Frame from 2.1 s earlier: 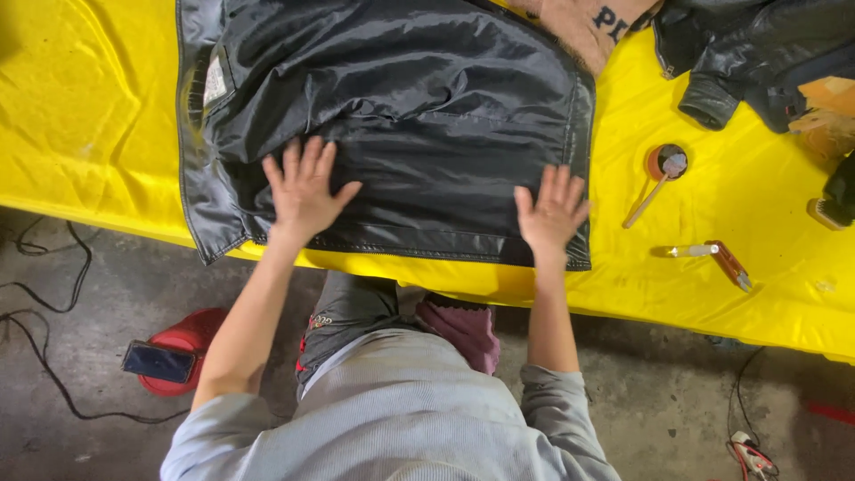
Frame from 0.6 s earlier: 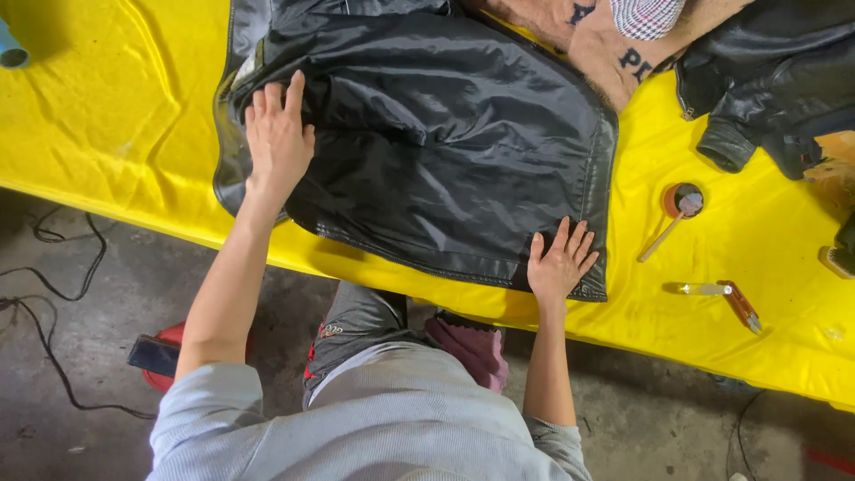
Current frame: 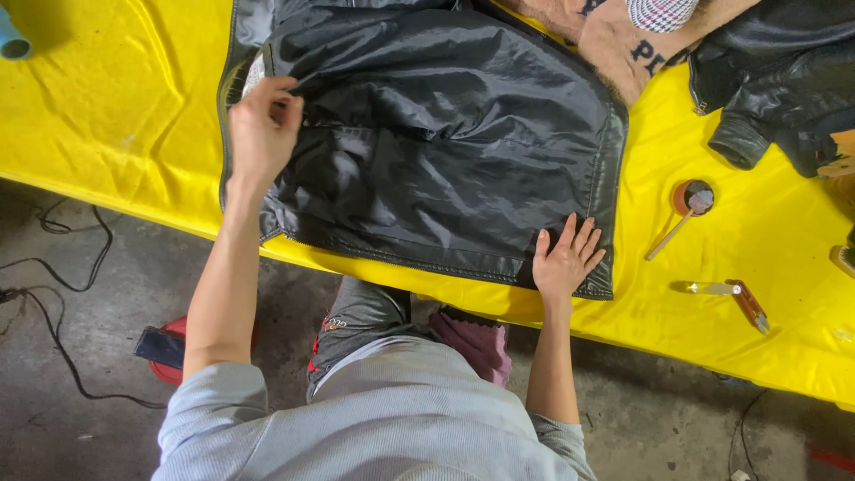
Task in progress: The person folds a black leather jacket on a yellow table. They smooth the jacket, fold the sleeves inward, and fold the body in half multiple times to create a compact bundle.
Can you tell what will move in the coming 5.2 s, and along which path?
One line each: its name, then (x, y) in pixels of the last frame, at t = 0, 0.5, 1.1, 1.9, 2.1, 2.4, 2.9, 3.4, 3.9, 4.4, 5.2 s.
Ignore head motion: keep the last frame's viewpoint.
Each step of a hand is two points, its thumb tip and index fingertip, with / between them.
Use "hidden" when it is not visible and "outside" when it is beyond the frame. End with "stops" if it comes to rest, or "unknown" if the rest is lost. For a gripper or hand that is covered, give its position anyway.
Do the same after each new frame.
left hand: (291, 99)/(291, 85) (248, 138)/(223, 129) (236, 151)/(219, 140) (319, 156)/(320, 147) (369, 163)/(372, 150) (353, 147)/(363, 108) (363, 140)/(365, 112) (369, 124)/(362, 129) (391, 170)/(381, 141) (242, 11)/(223, 3) (266, 38)/(243, 46)
right hand: (544, 231)/(575, 215) (537, 222)/(563, 203) (337, 187)/(338, 152) (342, 187)/(343, 156) (364, 216)/(359, 192) (458, 200)/(466, 175) (460, 207)/(475, 177) (462, 208)/(478, 177) (461, 206)/(477, 175) (609, 137)/(608, 127) (639, 96)/(641, 104)

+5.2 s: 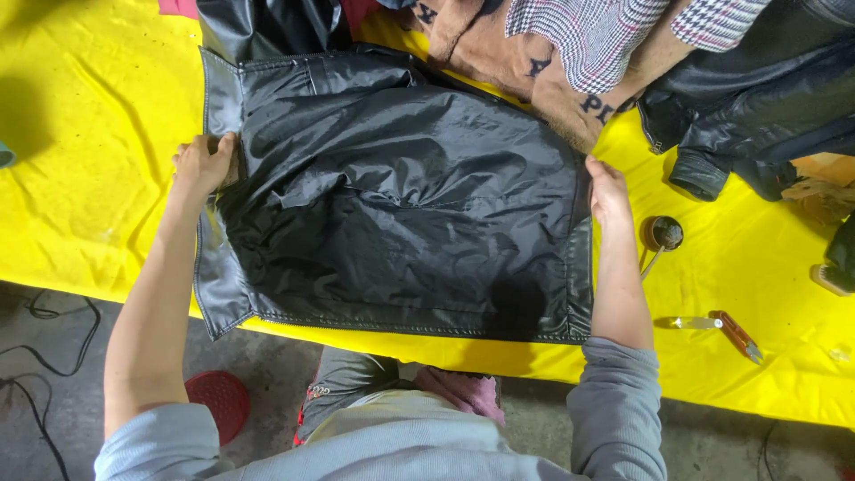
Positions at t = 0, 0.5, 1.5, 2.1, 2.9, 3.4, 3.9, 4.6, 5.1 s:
black leather jacket with white label: (398, 195) (392, 197) (387, 198) (384, 199) (383, 201) (383, 195) (383, 209) (402, 194) (407, 172)
left hand: (231, 133)/(212, 140) (277, 161)/(278, 145) (326, 156)/(307, 173) (318, 186)/(309, 191) (331, 237)/(332, 229) (301, 209)/(313, 195) (327, 156)/(327, 130) (335, 30)/(333, 26) unknown
right hand: (586, 152)/(591, 157) (587, 175)/(592, 182) (578, 212)/(594, 199) (560, 238)/(573, 223) (554, 217)/(570, 191) (818, 223)/(799, 202) (516, 168)/(525, 180) (624, 99)/(624, 114) (652, 67)/(648, 78)

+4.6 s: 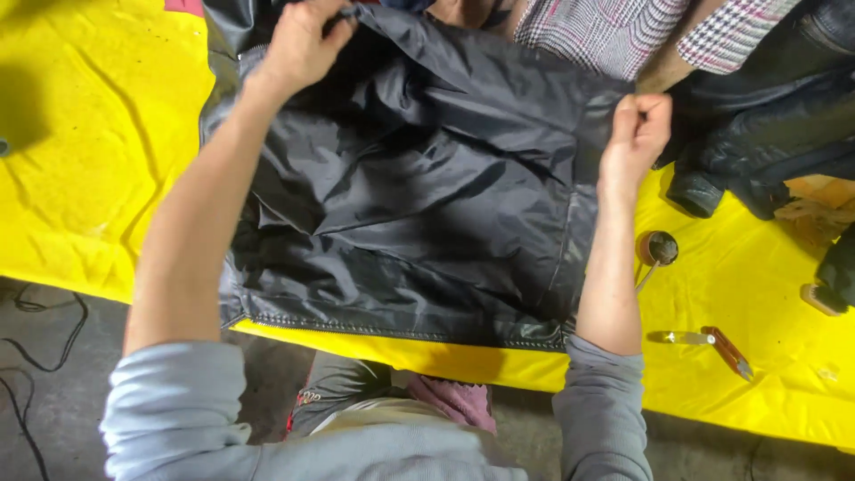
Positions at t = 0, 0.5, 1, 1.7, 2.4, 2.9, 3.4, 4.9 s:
black leather jacket with white label: (407, 187) (412, 166) (401, 172) (395, 184) (406, 171) (406, 171) (401, 188) (395, 225)
right hand: (631, 101)/(630, 115) (659, 70)/(655, 81) (590, 104)/(595, 94) (517, 165)/(526, 123) (527, 119)/(542, 86) (490, 214)/(498, 204) (420, 292)/(425, 266) (573, 322)/(575, 304)

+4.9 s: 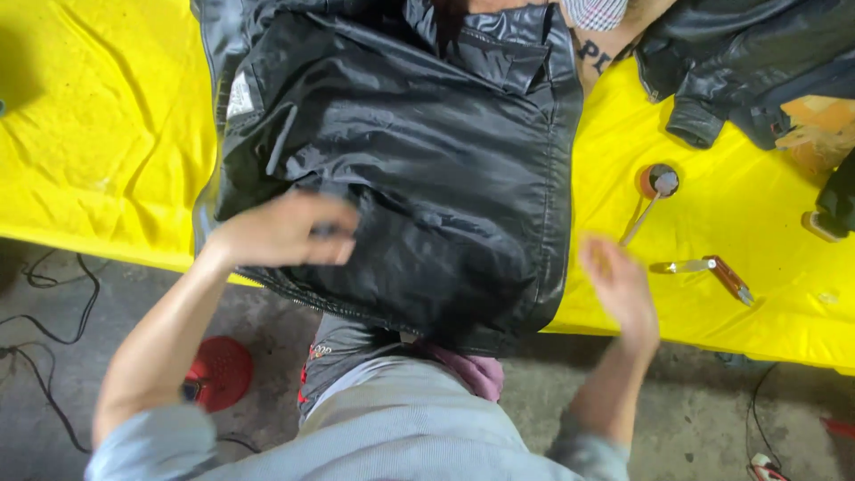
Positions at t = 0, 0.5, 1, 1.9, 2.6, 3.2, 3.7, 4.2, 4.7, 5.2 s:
black leather jacket with white label: (394, 163) (390, 154) (401, 149) (390, 151) (387, 156) (386, 159) (378, 158) stops
left hand: (348, 251)/(355, 231) (388, 48)/(392, 21) outside (424, 149)/(417, 105) (446, 173)/(437, 134) (436, 180)/(437, 139) (438, 174)/(436, 135) (443, 174)/(435, 134) (444, 173)/(436, 135) (433, 176)/(433, 135)
right hand: (577, 258)/(579, 242) (556, 87)/(590, 83) (583, 52)/(584, 57) (425, 168)/(445, 136) (457, 179)/(474, 148) (416, 157)/(427, 127) (452, 166)/(470, 137) (487, 182)/(513, 160) (497, 186)/(520, 164) (431, 164)/(443, 133)

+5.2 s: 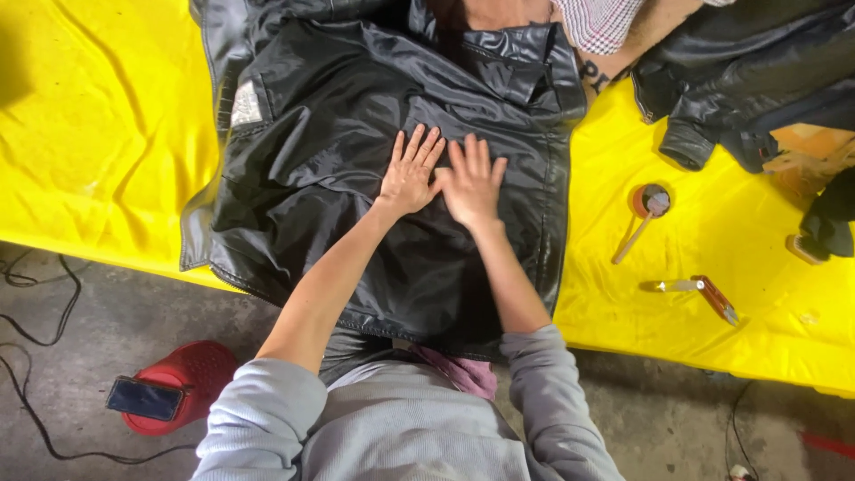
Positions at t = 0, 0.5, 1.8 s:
left hand: (441, 183)/(443, 141) (445, 179)/(445, 139) (375, 177)/(349, 127)
right hand: (441, 170)/(453, 140) (441, 174)/(455, 149) (523, 198)/(547, 180)

